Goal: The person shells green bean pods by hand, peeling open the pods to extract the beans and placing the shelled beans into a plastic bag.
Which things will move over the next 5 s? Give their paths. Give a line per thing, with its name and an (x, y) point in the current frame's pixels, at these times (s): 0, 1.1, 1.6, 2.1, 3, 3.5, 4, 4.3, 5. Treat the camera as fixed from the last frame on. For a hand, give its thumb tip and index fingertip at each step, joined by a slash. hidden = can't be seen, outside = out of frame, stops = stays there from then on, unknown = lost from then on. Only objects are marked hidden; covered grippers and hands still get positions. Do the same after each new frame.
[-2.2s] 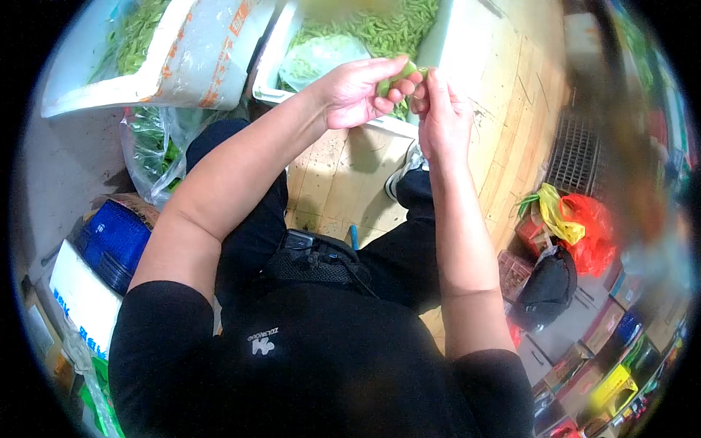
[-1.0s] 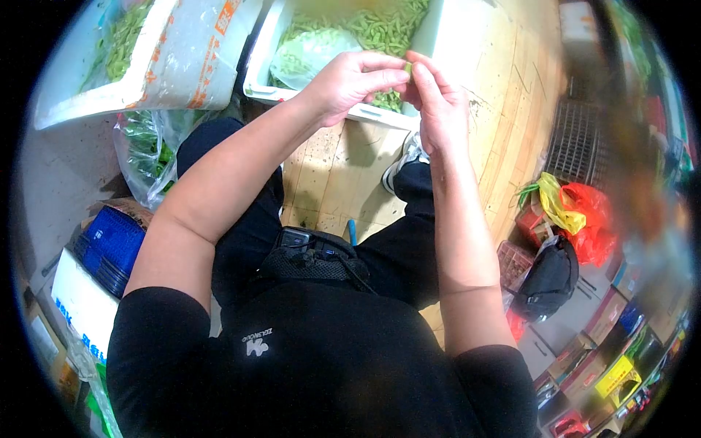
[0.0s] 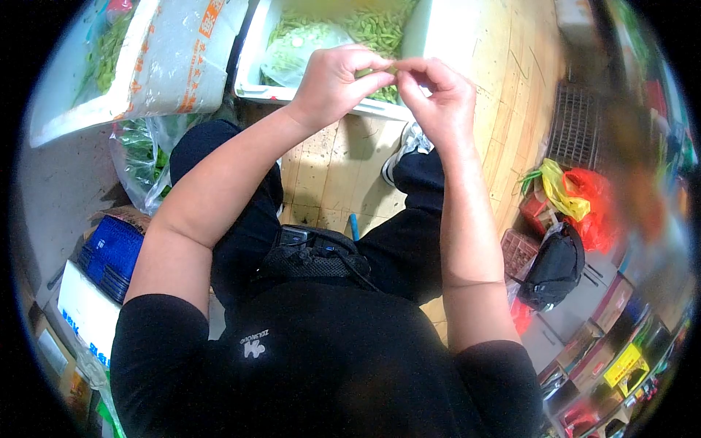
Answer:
green bean pod: (392, 69) (398, 64) (389, 76) (392, 85) (378, 76) (371, 68) (380, 76) (392, 74) (394, 62)
left hand: (384, 79)/(385, 68) (386, 68)/(396, 64) (387, 85)/(384, 83) (387, 90)/(387, 92) (375, 78)/(373, 85) (373, 71)/(371, 79) (380, 76)/(373, 85) (380, 73)/(379, 79) (370, 60)/(390, 67)
right hand: (404, 73)/(402, 67) (404, 71)/(405, 63) (397, 81)/(394, 67) (407, 85)/(401, 74) (385, 81)/(386, 72) (384, 73)/(382, 67) (394, 68)/(394, 69) (416, 66)/(409, 59) (396, 71)/(394, 58)

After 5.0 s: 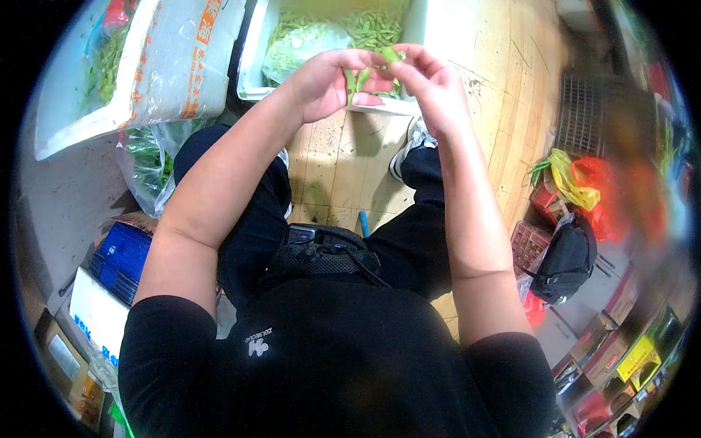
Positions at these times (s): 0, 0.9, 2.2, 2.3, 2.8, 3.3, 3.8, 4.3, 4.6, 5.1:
green bean pod: hidden (379, 63) (385, 66) (383, 66) (386, 71) (389, 71) (393, 69) (388, 62) (383, 66) (386, 72)
handful of green bean pods: (355, 83) (347, 78) (351, 75) hidden hidden hidden hidden (341, 93) (344, 95) hidden
left hand: (365, 56)/(387, 61) (359, 36)/(390, 51) (382, 77)/(382, 62) (380, 78)/(381, 65) (381, 81)/(382, 73) (385, 82)/(386, 72) (389, 80)/(393, 72) (380, 64)/(380, 65) (380, 64)/(376, 68) (386, 72)/(382, 72)
right hand: (392, 65)/(389, 52) (383, 74)/(383, 56) (397, 72)/(394, 62) (396, 74)/(395, 64) (393, 77)/(397, 72) (392, 75)/(397, 76) (403, 71)/(405, 71) (403, 67)/(399, 53) (387, 78)/(384, 59) (391, 79)/(389, 65)

